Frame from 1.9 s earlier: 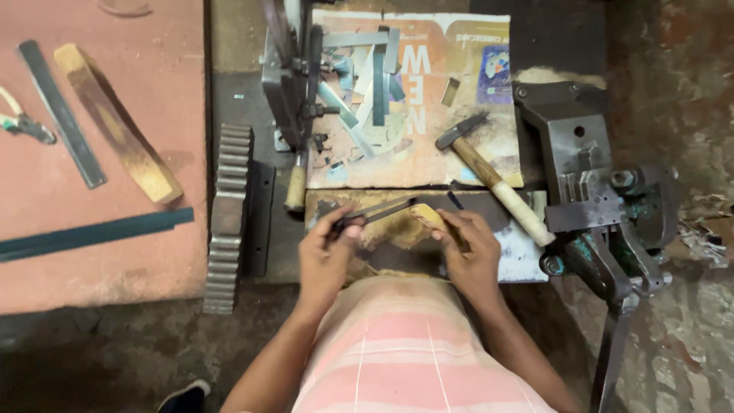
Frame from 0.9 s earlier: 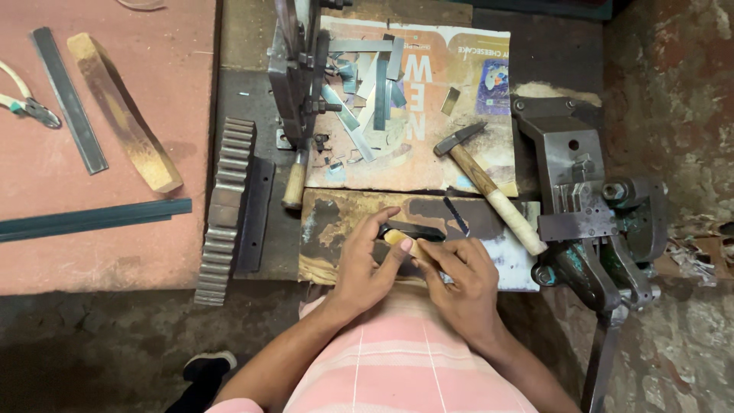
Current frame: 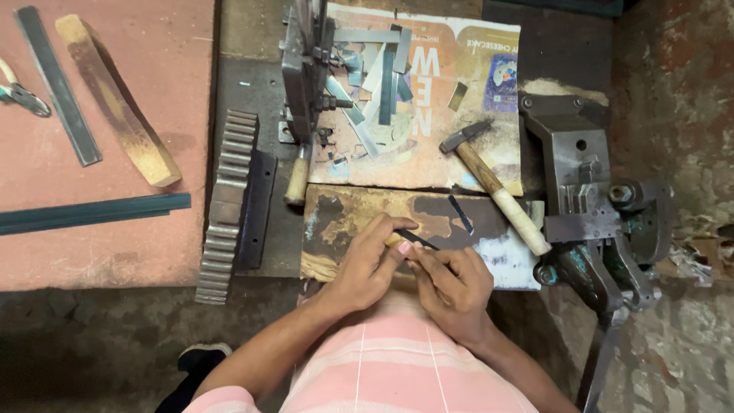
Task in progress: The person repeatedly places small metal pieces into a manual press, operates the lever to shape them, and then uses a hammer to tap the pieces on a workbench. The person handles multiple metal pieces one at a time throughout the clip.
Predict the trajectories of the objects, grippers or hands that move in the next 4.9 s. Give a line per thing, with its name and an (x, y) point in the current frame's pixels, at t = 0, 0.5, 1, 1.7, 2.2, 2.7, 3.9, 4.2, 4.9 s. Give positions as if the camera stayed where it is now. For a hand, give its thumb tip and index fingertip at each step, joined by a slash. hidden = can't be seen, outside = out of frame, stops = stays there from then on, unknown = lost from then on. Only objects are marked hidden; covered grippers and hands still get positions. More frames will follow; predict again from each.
small yellow wooden block: (401, 245) (408, 237) (425, 238) (430, 240) (406, 250) hidden (344, 234) (331, 227) (342, 229)
bent dark steel strip: (415, 239) (416, 221) (429, 226) (429, 233) (407, 245) (349, 242) (338, 242) (337, 222) (347, 229)
hammer with white-ended wooden handle: (493, 187) (493, 187) (493, 187) (493, 187) (493, 187) (457, 174) (399, 236) (408, 226) (379, 220)
left hand: (405, 245)/(410, 226) (385, 233)/(375, 216) (381, 234)/(391, 219) (399, 245)/(393, 213) (371, 245)/(374, 219) (350, 221)/(350, 208) (341, 245)/(352, 242) (334, 234)/(346, 236) (355, 238)/(361, 248)
right hand: (415, 260)/(416, 245) (456, 259)/(471, 217) (473, 237)/(470, 217) (472, 254)/(471, 223) (438, 268)/(450, 248) (434, 187)/(437, 175) (379, 214)/(381, 192) (390, 204)/(395, 184) (358, 207)/(363, 192)

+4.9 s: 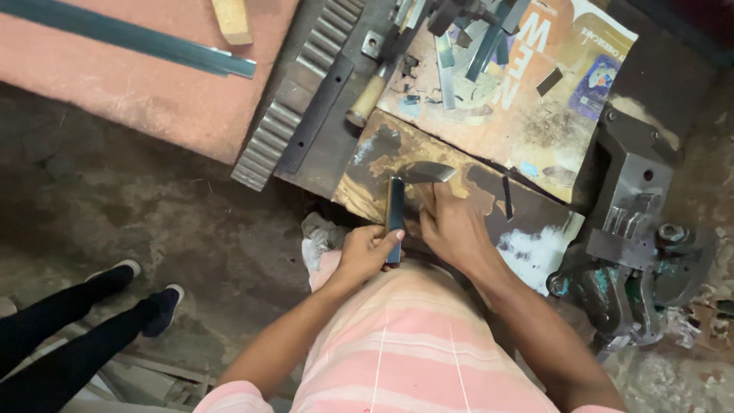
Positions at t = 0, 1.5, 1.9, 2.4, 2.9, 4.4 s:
small yellow wooden block: (389, 218) (446, 229) hidden hidden hidden (509, 251)
bent dark steel strip: (395, 220) (450, 226) (453, 198) (429, 192) (425, 188) (496, 240)
hammer with white-ended wooden handle: (447, 229) (528, 206) stops
short dark hacksaw blade piece: (508, 197) (508, 197) (508, 197) (491, 217) (491, 193) (481, 224)
left hand: (400, 232)/(400, 243) (452, 244)/(463, 226) (455, 214)/(471, 199) (450, 208)/(456, 191) (450, 204)/(449, 190) (499, 247)/(515, 232)
right hand: (425, 207)/(435, 194) outside outside/(607, 408) (495, 229)/(501, 228) (486, 202)/(485, 200) (504, 255)/(502, 240)

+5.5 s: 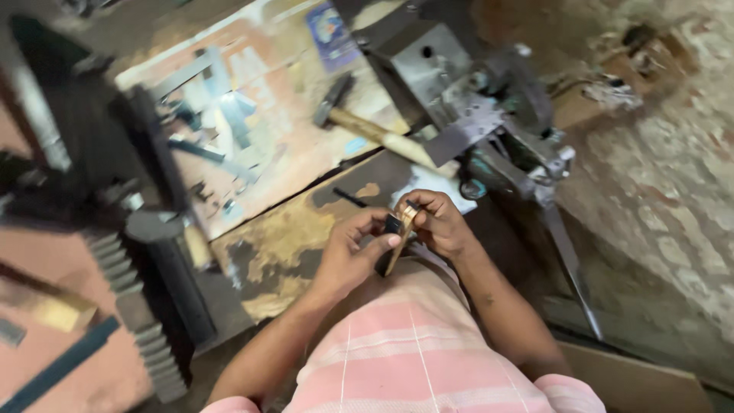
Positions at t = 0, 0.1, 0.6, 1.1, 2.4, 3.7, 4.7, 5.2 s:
small yellow wooden block: (403, 234) (417, 195) (422, 54) (409, 63) (405, 50) (302, 248) (376, 208) (388, 59)
bent dark steel strip: (389, 244) (402, 201) (436, 61) (435, 71) (427, 74) (294, 251) (367, 216) (411, 67)
long steel press lever: (571, 270) (571, 270) (557, 286) (576, 302) (546, 280) (532, 250) (532, 250) (548, 257)
left hand: (396, 237)/(395, 221) (402, 208)/(401, 193) (438, 64)/(440, 53) (427, 69)/(433, 68) (430, 63)/(443, 58) (287, 270)/(274, 249) (369, 230)/(366, 209) (411, 66)/(425, 52)
right hand: (417, 217)/(398, 206) (425, 213)/(427, 184) (568, 319)/(588, 323) (561, 310)/(580, 311) (553, 304)/(571, 312) (313, 245)/(311, 246) (405, 219)/(399, 194) (555, 289)/(578, 293)

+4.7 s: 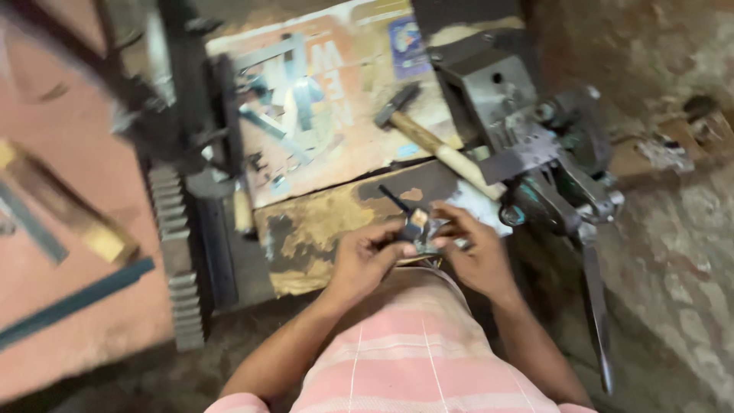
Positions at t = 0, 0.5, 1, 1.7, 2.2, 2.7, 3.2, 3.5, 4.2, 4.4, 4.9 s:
small yellow wooden block: (419, 223) (453, 81) (462, 76) (460, 66) (427, 230) (368, 229) (321, 228) (324, 223) (294, 204) (294, 205) (317, 233)
bent dark steel strip: (408, 229) (474, 92) (484, 91) (473, 92) (410, 228) (317, 224) (313, 224) (318, 218) (291, 203) (291, 204) (316, 229)
hammer with white-ended wooden handle: (435, 146) (435, 146) (435, 146) (435, 146) (427, 141) (419, 137) (400, 219) (413, 223) (360, 237) (357, 248) (444, 194)
long steel press lever: (596, 310) (569, 303) (568, 324) (575, 319) (605, 235) stops
left hand: (410, 244)/(410, 223) (473, 91)/(490, 80) (482, 89)/(495, 81) (471, 87)/(491, 80) (419, 239)/(421, 222) (319, 234)/(314, 215) (314, 237)/(315, 212) (317, 229)/(318, 207) (291, 232)/(278, 221) (291, 233)/(277, 219) (300, 244)/(295, 225)
right hand: (444, 239)/(442, 213) (572, 337)/(595, 345) (570, 345)/(593, 359) (575, 339)/(594, 345) (426, 238)/(425, 215) (400, 144)/(405, 110) (372, 223)/(372, 196) (377, 226)/(383, 211) (325, 246)/(342, 254) (314, 246)/(336, 258) (409, 204)/(421, 191)

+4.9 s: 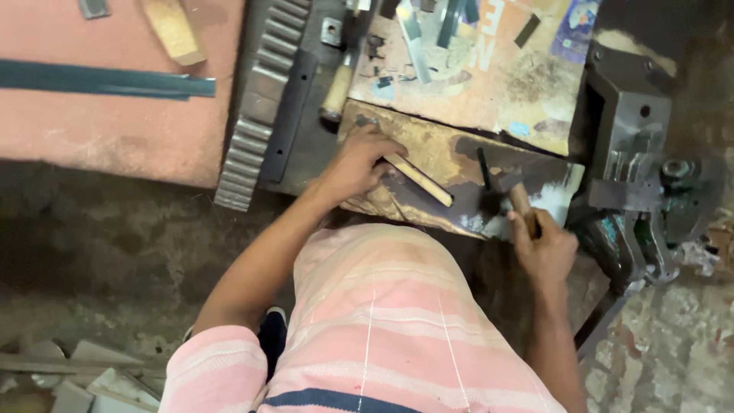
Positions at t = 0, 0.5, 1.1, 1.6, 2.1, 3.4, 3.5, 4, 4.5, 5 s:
small yellow wooden block: (417, 178) (421, 174) (419, 178) (425, 170) (407, 178) (393, 206) (393, 204) (406, 142) (448, 156) (446, 156)
bent dark steel strip: (420, 173) (424, 169) (421, 174) (429, 167) (411, 177) (400, 206) (399, 205) (413, 142) (453, 154) (449, 153)
hammer with white-ended wooden handle: (525, 218) (538, 216) (538, 216) (538, 216) (538, 216) (457, 214) (458, 214) (541, 209) (529, 229) (529, 229)
left hand: (392, 174)/(403, 155) (393, 166)/(390, 141) (391, 168)/(392, 153) (406, 171)/(405, 120) (423, 179)/(418, 189) (410, 215)/(403, 219) (409, 214)/(402, 220) (423, 163)/(391, 110) (431, 151)/(435, 116) (432, 145)/(430, 121)
right hand: (512, 213)/(528, 209) (441, 209)/(455, 180) (437, 211)/(453, 200) (445, 204)/(460, 196) (423, 216)/(435, 210) (431, 192)/(432, 179) (429, 192)/(434, 187) (516, 186)/(527, 167) (457, 199)/(473, 174) (459, 194)/(469, 179)

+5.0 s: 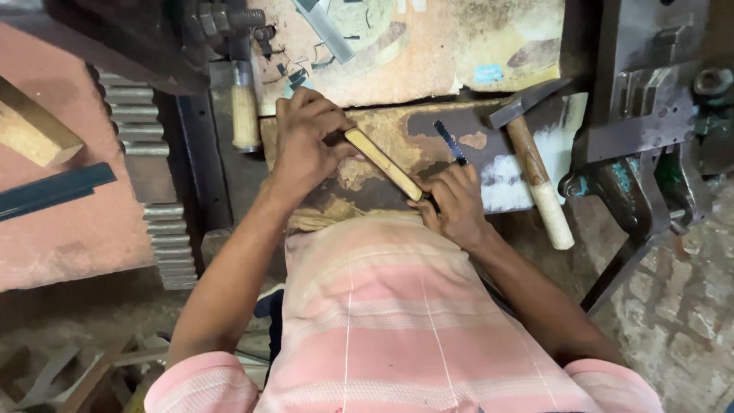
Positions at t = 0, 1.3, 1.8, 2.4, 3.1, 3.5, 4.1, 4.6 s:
small yellow wooden block: (384, 164) (427, 288) (444, 274) (434, 305) (381, 232) (370, 227) (358, 232) (367, 215)
bent dark steel strip: (388, 159) (427, 280) (444, 234) (428, 268) (380, 227) (370, 222) (355, 227) (372, 211)
hammer with white-ended wooden handle: (534, 170) (534, 170) (534, 170) (534, 170) (527, 194) (484, 235) (462, 225) (521, 217)
left hand: (364, 156)/(352, 130) (391, 300)/(390, 270) (466, 302)/(439, 255) (434, 328)/(475, 288) (397, 228)/(386, 203) (379, 224)/(377, 200) (367, 225)/(358, 200) (378, 197)/(335, 162)
right hand: (413, 201)/(420, 183) (457, 318)/(460, 287) (470, 285)/(442, 281) (446, 313)/(425, 322) (496, 192)/(509, 180) (431, 274)/(438, 266) (437, 249)/(449, 242) (406, 258)/(424, 212)

